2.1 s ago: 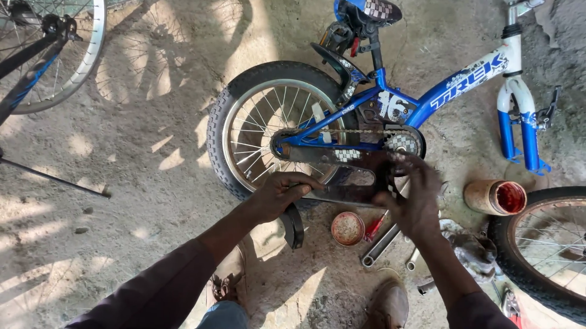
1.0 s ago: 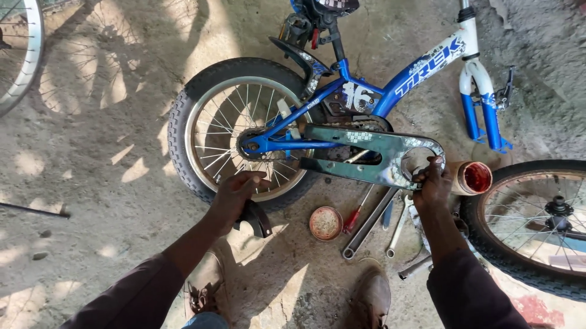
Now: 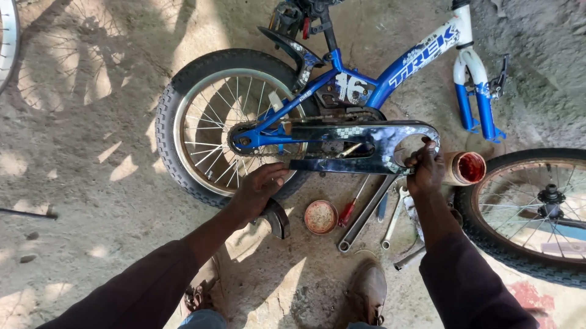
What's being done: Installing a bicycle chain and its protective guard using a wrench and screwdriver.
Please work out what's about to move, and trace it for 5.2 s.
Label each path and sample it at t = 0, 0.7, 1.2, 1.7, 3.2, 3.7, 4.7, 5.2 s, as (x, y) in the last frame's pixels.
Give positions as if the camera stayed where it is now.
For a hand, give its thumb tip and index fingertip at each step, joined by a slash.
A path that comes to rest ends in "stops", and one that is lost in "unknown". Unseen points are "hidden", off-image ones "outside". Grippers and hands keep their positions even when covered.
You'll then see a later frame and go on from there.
black chain guard with checkered pattern: (366, 147) (359, 153) (297, 154) (303, 140) (318, 138) stops
small curved black guard end cap: (276, 218) (274, 221) (229, 198) (233, 183) (262, 205) (261, 207) (253, 202) (247, 202)
left hand: (282, 181)/(284, 162) (278, 186)/(276, 178) (224, 168)/(216, 165) (226, 153)/(222, 148) (253, 171)/(255, 168) (252, 171)/(255, 170) (251, 167)/(248, 165) (245, 169)/(246, 165)
right hand: (434, 141)/(425, 139) (426, 144)/(416, 140) (355, 162)/(360, 161) (365, 153)/(373, 155) (384, 128)/(391, 123) (383, 123)/(390, 119) (378, 136)/(390, 127) (373, 142)/(388, 125)

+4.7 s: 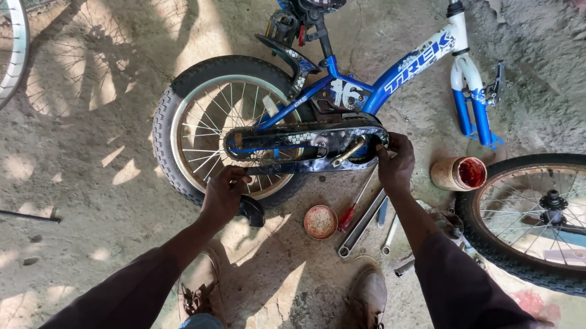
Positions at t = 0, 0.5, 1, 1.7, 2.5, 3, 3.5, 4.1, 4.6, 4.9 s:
black chain guard with checkered pattern: (313, 146) (313, 150) (312, 148) (298, 153) (371, 151) (357, 146) (350, 143) (330, 148) (313, 150) (308, 150)
small curved black guard end cap: (252, 211) (245, 211) (242, 201) (227, 198) (288, 210) (284, 208) (279, 202) (262, 205) (242, 200) (238, 197)
left hand: (250, 176)/(247, 175) (244, 179)/(245, 175) (237, 171)/(239, 169) (222, 167)/(221, 164) (294, 173)/(290, 156) (285, 177)/(277, 161) (274, 170)/(268, 158) (253, 172)/(245, 165) (234, 165)/(226, 159) (232, 163)/(223, 159)
right hand: (374, 146)/(385, 138) (369, 151)/(383, 135) (375, 151)/(383, 136) (358, 159)/(368, 146) (434, 149)/(439, 142) (418, 135)/(421, 129) (412, 136)/(415, 130) (391, 138)/(394, 132) (373, 153)/(382, 138) (366, 157)/(378, 136)

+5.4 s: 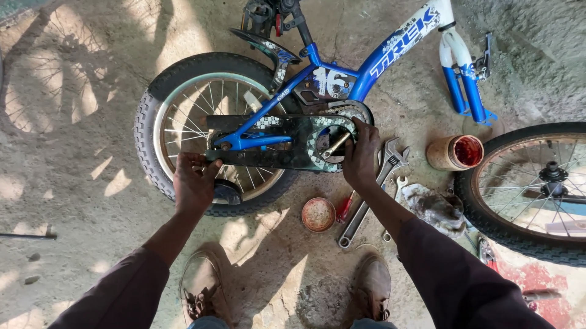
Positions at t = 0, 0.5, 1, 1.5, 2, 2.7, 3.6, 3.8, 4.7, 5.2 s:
black chain guard with checkered pattern: (286, 142) (289, 141) (300, 139) (300, 131) (300, 133) (302, 132) (300, 131) (303, 130) (302, 124) (312, 119)
small curved black guard end cap: (226, 193) (225, 190) (234, 198) (237, 198) (241, 195) (238, 196) (238, 197) (239, 197) (235, 177) (203, 168)
left hand: (220, 160)/(202, 159) (222, 161)/(205, 160) (232, 166)/(217, 167) (231, 166)/(224, 166) (227, 160)/(218, 160) (231, 163)/(229, 166) (232, 163)/(230, 166) (233, 163)/(230, 165) (216, 150)/(222, 153) (189, 149)/(201, 156)
right hand: (348, 139)/(350, 117) (351, 138)/(360, 135) (364, 132)/(370, 124) (364, 116)/(374, 110) (366, 116)/(373, 107) (363, 116)/(369, 105) (364, 118)/(369, 104) (367, 125)/(373, 117) (328, 142)/(329, 124) (275, 153)/(275, 100)

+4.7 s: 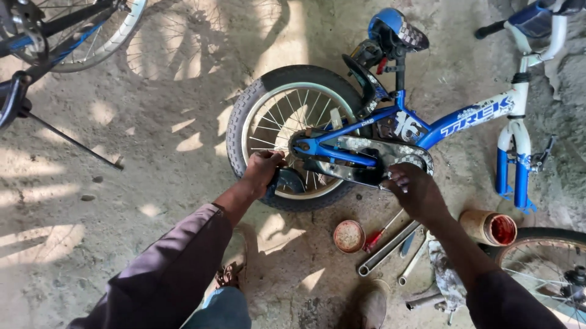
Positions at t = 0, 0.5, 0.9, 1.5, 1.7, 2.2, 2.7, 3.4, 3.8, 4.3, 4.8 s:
black chain guard with checkered pattern: (366, 161) (382, 160) (378, 159) (381, 160) (379, 160) stops
small curved black guard end cap: (286, 181) (266, 162) (263, 152) (278, 135) (273, 133) (279, 137) (287, 139) (289, 139) (290, 139) stops
left hand: (283, 151)/(283, 156) (267, 141)/(266, 151) (262, 140)/(262, 144) (274, 128)/(276, 118) (266, 129)/(271, 120) (273, 132)/(274, 121) (283, 131)/(285, 120) (291, 138)/(290, 119) (292, 141)/(291, 121) (293, 139)/(292, 121) (284, 150)/(285, 124)
right hand: (384, 185)/(390, 170) (333, 175)/(356, 132) (335, 172)/(352, 141) (334, 172)/(352, 139) (334, 172)/(352, 140) (334, 173)/(351, 141) (335, 173)/(353, 140) (336, 171)/(353, 140) (336, 173)/(353, 140) (335, 174)/(350, 145) (331, 183)/(353, 139)

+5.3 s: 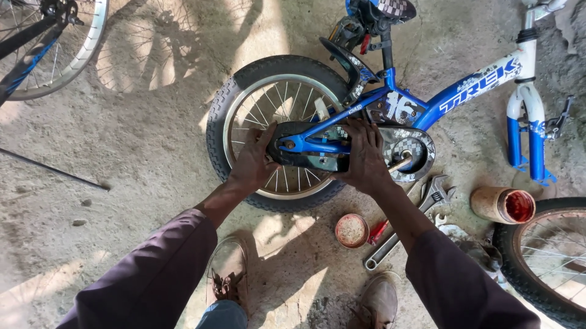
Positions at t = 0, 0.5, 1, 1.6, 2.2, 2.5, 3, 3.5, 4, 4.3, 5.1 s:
small curved black guard end cap: (279, 143) (278, 143) (280, 143) (280, 143) (289, 139) (289, 142) (291, 145) (278, 145) stops
left hand: (280, 165)/(274, 120) (280, 167)/(277, 121) (280, 168)/(275, 121) (277, 169)/(273, 117) (283, 169)/(291, 121) (282, 166)/(294, 125) (284, 168)/(293, 124) (289, 201)/(277, 145) (302, 254)/(311, 232) (301, 273)/(306, 257) (301, 280)/(303, 268)
right hand: (327, 181)/(342, 126) (328, 173)/(340, 132) (322, 185)/(348, 140) (347, 199)/(371, 172) (355, 196)/(369, 178) (359, 211)/(370, 196) (369, 241)/(375, 228) (378, 233)/(382, 225) (385, 236)/(395, 227) (385, 236)/(396, 225) (350, 192)/(349, 188)

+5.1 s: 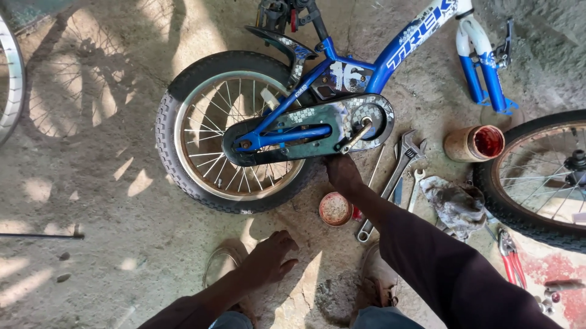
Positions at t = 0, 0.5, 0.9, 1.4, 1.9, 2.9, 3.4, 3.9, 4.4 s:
blue and white Trek child's bicycle: (348, 83) (348, 83) (348, 83) (348, 83) (348, 83) (348, 85) (345, 80) (334, 76) (312, 73)
small metal screw: hidden (311, 170) (313, 164) (308, 172) (326, 180) hidden hidden hidden hidden
left hand: (294, 263)/(294, 251) (311, 175)/(310, 166) (309, 164)/(308, 159) (308, 177)/(304, 171) (325, 179)/(321, 182) (291, 125)/(287, 107) (292, 104)/(282, 89) (280, 98)/(265, 91) (255, 90)/(240, 87)
right hand: (327, 163)/(326, 160) (316, 170)/(311, 162) (317, 164)/(309, 150) (307, 175)/(304, 164) (329, 182)/(327, 178) (378, 173)/(380, 175) (381, 179)/(385, 179) (371, 187)/(385, 182) (374, 189)/(387, 181)

